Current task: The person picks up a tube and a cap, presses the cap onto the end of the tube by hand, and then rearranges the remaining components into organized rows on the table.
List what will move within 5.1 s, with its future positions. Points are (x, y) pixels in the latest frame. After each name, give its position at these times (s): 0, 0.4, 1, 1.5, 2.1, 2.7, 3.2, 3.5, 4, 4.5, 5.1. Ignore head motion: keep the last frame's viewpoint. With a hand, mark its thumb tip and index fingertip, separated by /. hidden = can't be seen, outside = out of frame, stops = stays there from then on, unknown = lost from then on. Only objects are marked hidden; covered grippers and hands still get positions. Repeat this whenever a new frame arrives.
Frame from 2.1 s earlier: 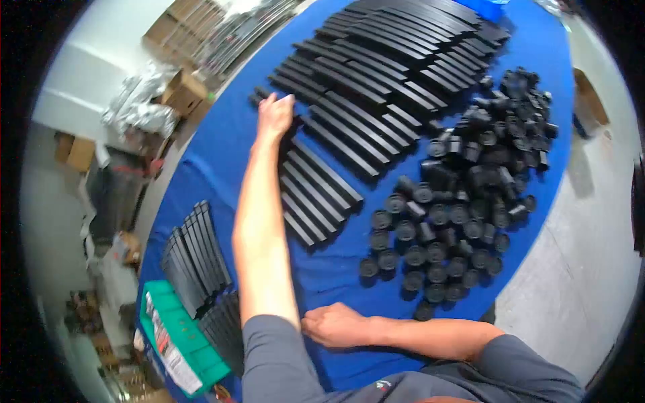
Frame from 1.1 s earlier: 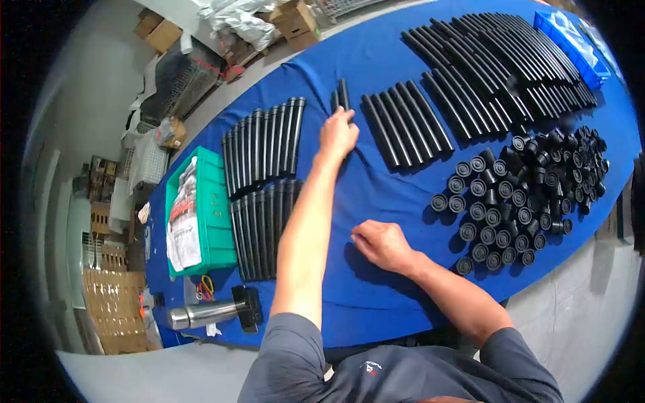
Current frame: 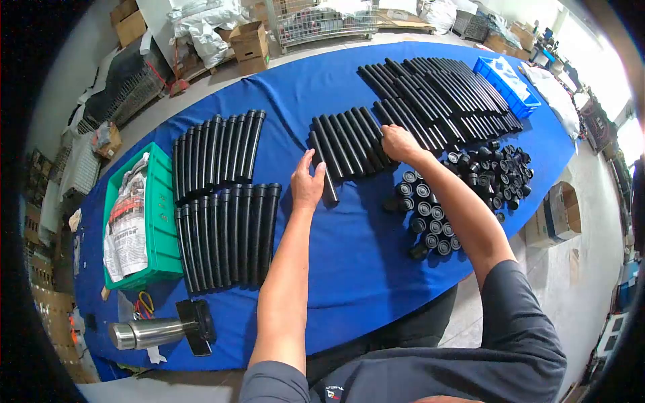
right hand: (386, 137)/(386, 136) (379, 143)/(381, 146) (401, 210)/(387, 197) (399, 210)/(389, 198) (462, 201)/(455, 183) (465, 198)/(462, 171) (425, 258)/(418, 249) (463, 240)/(457, 221) (476, 212)/(480, 187) (431, 233)/(434, 214) (472, 217)/(476, 194)

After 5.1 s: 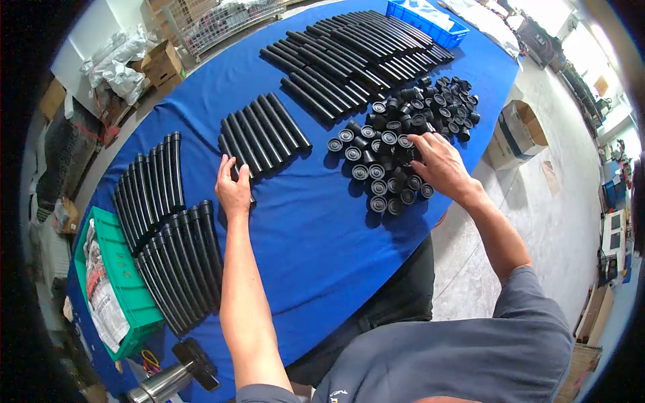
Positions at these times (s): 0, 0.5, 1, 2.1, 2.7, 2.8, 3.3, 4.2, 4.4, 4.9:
black plastic tube: (236, 170) (236, 170) (235, 171) (237, 218) (255, 269) (256, 272) (264, 289) (280, 326) (292, 343) (302, 329)
row of seven black tubes: (264, 134) (264, 134) (261, 134) (268, 175) (283, 222) (281, 223) (288, 225) stops
left hand: (243, 166)/(232, 159) (243, 165)/(233, 158) (243, 166)/(233, 158) (251, 206)/(243, 190) (271, 260)/(261, 242) (269, 263)/(258, 245) (284, 316)/(271, 309) (298, 337)/(291, 325) (313, 348)/(297, 339) (307, 338)/(282, 322)
right hand: (415, 165)/(412, 139) (411, 169)/(410, 143) (292, 142)/(294, 125) (299, 157)/(297, 154) (321, 211)/(319, 202) (325, 214)/(322, 204) (383, 216)/(374, 195) (376, 255)/(371, 224) (355, 327)/(331, 305) (326, 336)/(305, 320)

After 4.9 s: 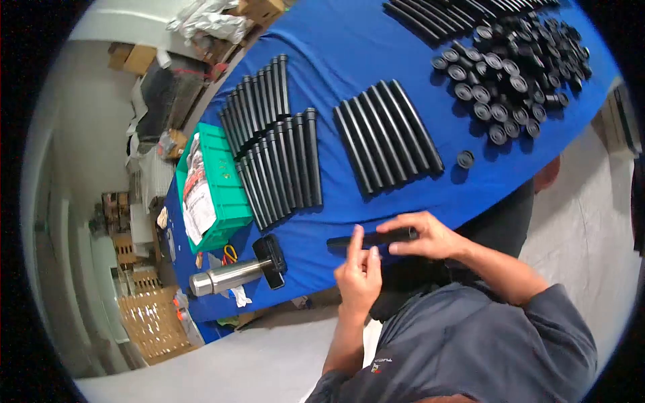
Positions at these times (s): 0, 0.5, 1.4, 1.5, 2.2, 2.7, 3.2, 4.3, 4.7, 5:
black plastic tube: (373, 239) (385, 239) (349, 237) (352, 237) (370, 234) (384, 231) (377, 242) (350, 232) stops
round black end cap: (465, 159) (465, 159) (465, 159) (465, 159) (465, 159) (465, 159) (465, 159) (407, 217) stops
left hand: (375, 251)/(356, 227) (378, 253)/(370, 237) (333, 239)/(338, 229) (330, 239)/(340, 230) (369, 243)/(370, 227) (378, 240)/(375, 221) (364, 246)/(376, 228) (373, 231)/(370, 216) (379, 228)/(375, 216) (378, 226)/(377, 215)
right hand: (393, 253)/(379, 231) (397, 247)/(384, 224) (392, 258)/(379, 220) (392, 258)/(376, 222) (395, 246)/(389, 226) (400, 240)/(387, 218) (400, 262)/(394, 230) (402, 229)/(399, 208) stops

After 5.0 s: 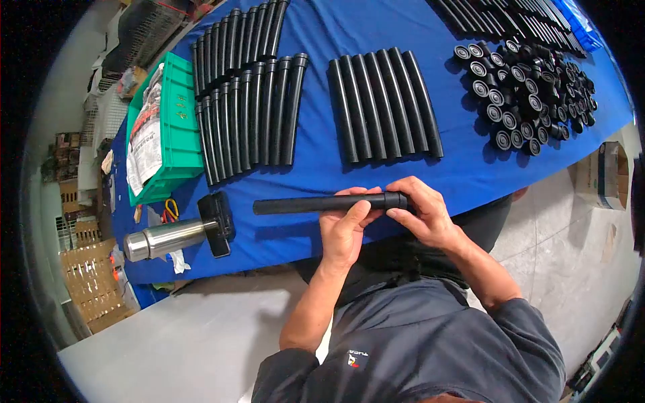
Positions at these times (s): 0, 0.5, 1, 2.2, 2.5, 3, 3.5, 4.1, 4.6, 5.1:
round black end cap: (396, 200) (399, 199) (400, 206) (400, 208) (396, 208) (401, 210) (389, 218) (382, 214) (398, 212) (396, 218)
left hand: (363, 203)/(362, 190) (346, 202)/(347, 178) (319, 209)/(317, 194) (325, 217)/(317, 198) (329, 213)/(324, 195) (331, 211)/(326, 194) (328, 213)/(326, 196) stops
right hand: (391, 213)/(392, 189) (393, 215)/(395, 189) (380, 217)/(379, 193) (381, 221)/(384, 200) (378, 220)/(376, 200) (378, 225)/(379, 199) (373, 223)/(370, 203) (378, 227)/(373, 209) (379, 221)/(380, 197) (375, 221)/(375, 198)

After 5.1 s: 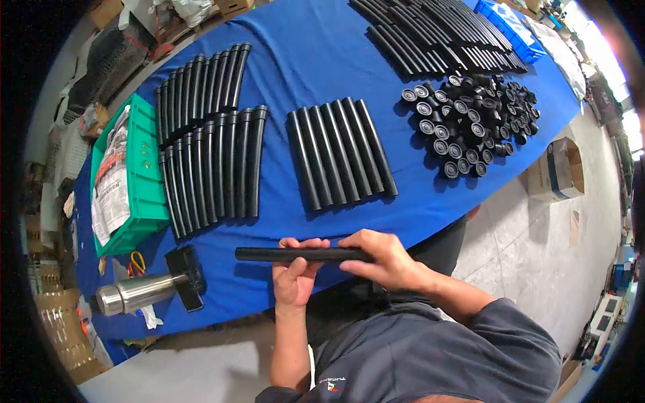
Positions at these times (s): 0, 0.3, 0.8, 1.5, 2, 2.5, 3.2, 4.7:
black plastic tube: (301, 255) (301, 254) (302, 250) (305, 249) (346, 251) (211, 80) (205, 84) (205, 82)
round black end cap: (363, 255) (359, 254) (361, 251) (365, 247) (393, 220) (223, 38) (212, 47) (211, 50)
left hand: (301, 262)/(295, 243) (303, 261)/(295, 242) (304, 256)/(299, 240) (307, 259)/(299, 241) (319, 289)/(311, 267) (210, 104)/(197, 102) (208, 87)/(195, 85) (333, 377)/(450, 281)
right hand: (344, 261)/(342, 240) (345, 263)/(342, 243) (347, 260)/(343, 242) (350, 256)/(347, 243) (374, 240)/(371, 206) (367, 236)/(367, 223) stops

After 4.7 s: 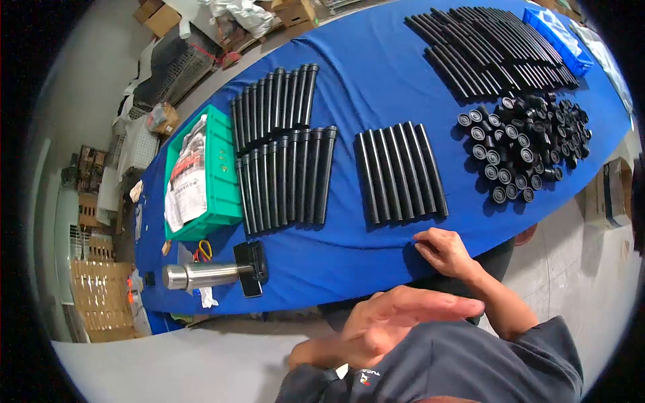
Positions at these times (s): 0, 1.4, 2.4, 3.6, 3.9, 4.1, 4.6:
left hand: (350, 340)/(452, 292) (347, 320)/(530, 344) (385, 321)/(504, 320) (333, 295)/(528, 272) (330, 231)/(479, 225) (366, 238)/(441, 200) (371, 222)/(450, 194)

